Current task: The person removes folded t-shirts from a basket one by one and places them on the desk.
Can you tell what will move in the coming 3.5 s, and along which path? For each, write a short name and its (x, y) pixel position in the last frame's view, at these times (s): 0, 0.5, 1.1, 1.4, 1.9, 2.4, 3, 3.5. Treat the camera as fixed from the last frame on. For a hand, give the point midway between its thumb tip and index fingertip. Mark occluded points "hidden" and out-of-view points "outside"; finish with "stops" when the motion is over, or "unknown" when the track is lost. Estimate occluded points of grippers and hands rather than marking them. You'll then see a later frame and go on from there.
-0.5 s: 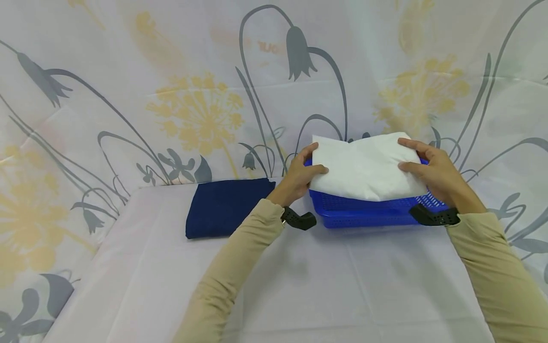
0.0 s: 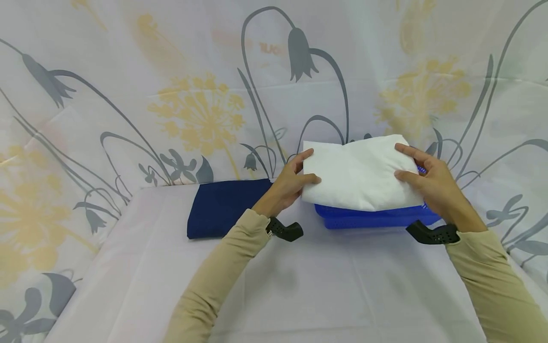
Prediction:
white folded t-shirt: (360, 175) (344, 182) (307, 202) (293, 213) (268, 232) (248, 250) (238, 269) (234, 275)
left hand: (319, 165) (301, 171) (269, 188) (254, 200) (232, 219) (215, 233) (201, 249) (199, 253)
right hand: (395, 158) (381, 168) (347, 192) (332, 202) (306, 222) (289, 238) (277, 252) (275, 252)

